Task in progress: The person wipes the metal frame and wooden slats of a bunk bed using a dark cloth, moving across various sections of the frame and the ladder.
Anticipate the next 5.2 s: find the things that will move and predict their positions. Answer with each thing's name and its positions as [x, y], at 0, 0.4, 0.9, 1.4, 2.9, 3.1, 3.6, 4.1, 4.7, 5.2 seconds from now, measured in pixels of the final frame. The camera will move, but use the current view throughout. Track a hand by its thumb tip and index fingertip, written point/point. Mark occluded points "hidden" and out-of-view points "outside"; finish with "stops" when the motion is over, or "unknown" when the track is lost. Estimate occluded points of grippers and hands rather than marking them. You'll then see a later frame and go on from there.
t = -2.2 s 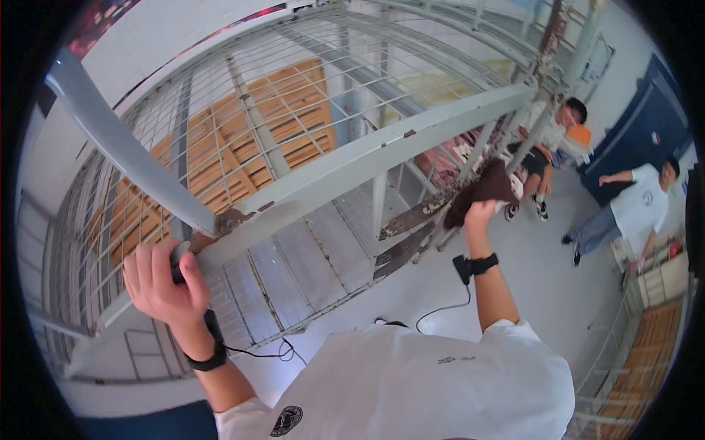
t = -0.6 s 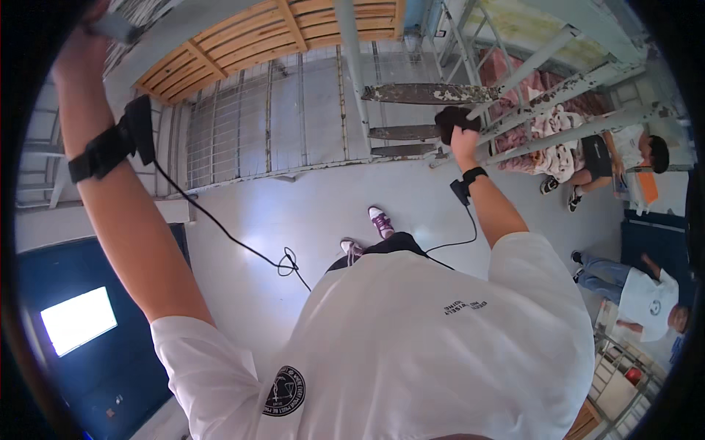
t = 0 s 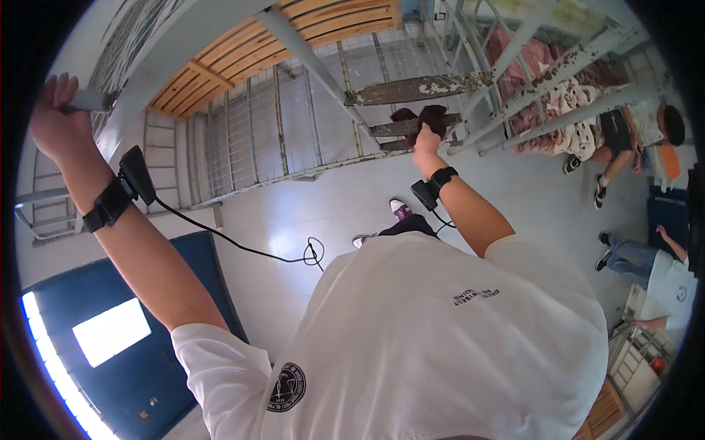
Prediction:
dark brown cloth: [422, 120] [395, 127] [460, 134] [441, 152] [397, 147] [441, 151] [443, 113] [445, 129] [449, 148] [429, 163]
right hand: [420, 121]/[415, 131] [400, 126]/[399, 128] [454, 133]/[472, 120] [431, 145]/[435, 148] [407, 146]/[407, 152] [442, 152]/[441, 150] [435, 126]/[449, 118] [433, 142]/[445, 136] [431, 146]/[439, 142] [415, 161]/[412, 163]

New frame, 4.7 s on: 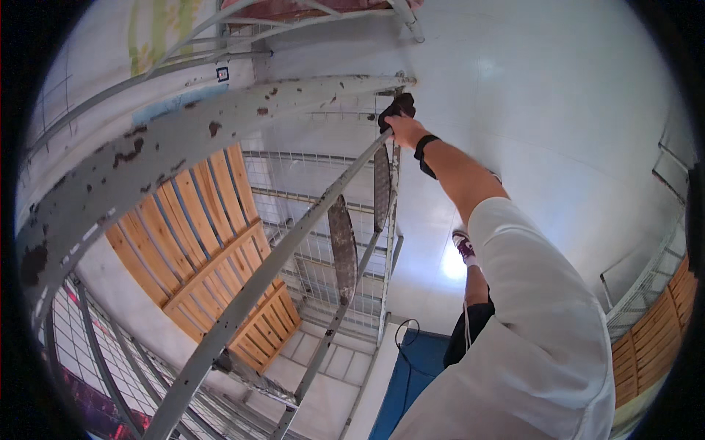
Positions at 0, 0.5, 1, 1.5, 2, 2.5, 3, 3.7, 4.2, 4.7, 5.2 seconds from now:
dark brown cloth: [398, 110] [413, 148] [370, 189] [481, 227] [617, 251] hidden hidden hidden hidden hidden hidden
right hand: [390, 138]/[387, 121] [405, 171]/[407, 169] [385, 190]/[380, 194] [473, 225]/[479, 219] [661, 227]/[631, 227] unknown

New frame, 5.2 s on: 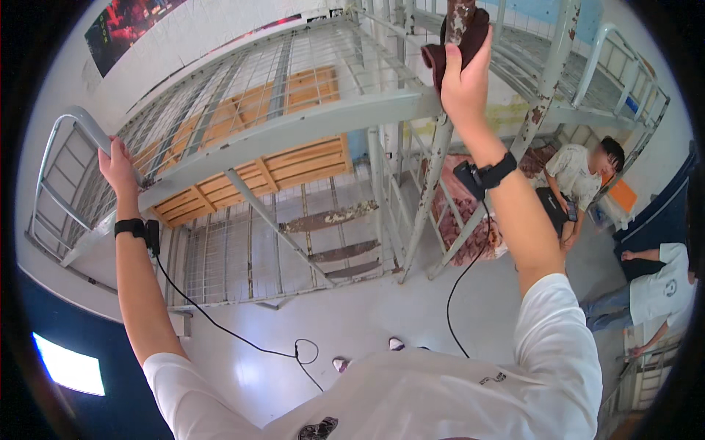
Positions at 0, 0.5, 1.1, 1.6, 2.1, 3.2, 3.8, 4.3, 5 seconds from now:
dark brown cloth: [457, 49] [447, 44] [458, 37] [488, 118] [485, 122] [521, 129] [437, 149] stops
left hand: [115, 137]/[116, 138] [121, 133]/[121, 135] [122, 132]/[122, 133] [118, 138]/[119, 136] [113, 146]/[112, 140] [108, 152]/[107, 145] stops
right hand: [450, 43]/[485, 25] outside [447, 34]/[486, 31] [529, 110]/[500, 91] [491, 134]/[506, 124] [556, 117]/[548, 98] [424, 146]/[457, 117] [421, 152]/[441, 128] [419, 146]/[441, 123]

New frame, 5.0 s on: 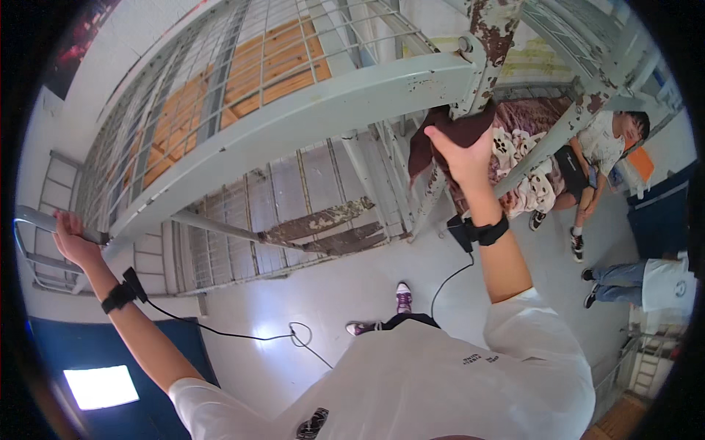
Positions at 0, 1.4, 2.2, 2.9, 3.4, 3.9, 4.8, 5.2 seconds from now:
dark brown cloth: [449, 134] [415, 213] [252, 186] [156, 224] [356, 379] [268, 407] [226, 428] outside
left hand: [60, 216]/[58, 210] [59, 213]/[60, 207] [58, 210]/[62, 213] [59, 220]/[60, 206] [74, 263]/[69, 222] [313, 380]/[322, 381] [323, 435]/[324, 429] outside
right hand: [426, 132]/[457, 96] [416, 215]/[431, 200] [247, 216]/[227, 168] [163, 238]/[150, 214] [350, 379]/[358, 378] [268, 410]/[268, 408] [221, 427]/[223, 428] outside

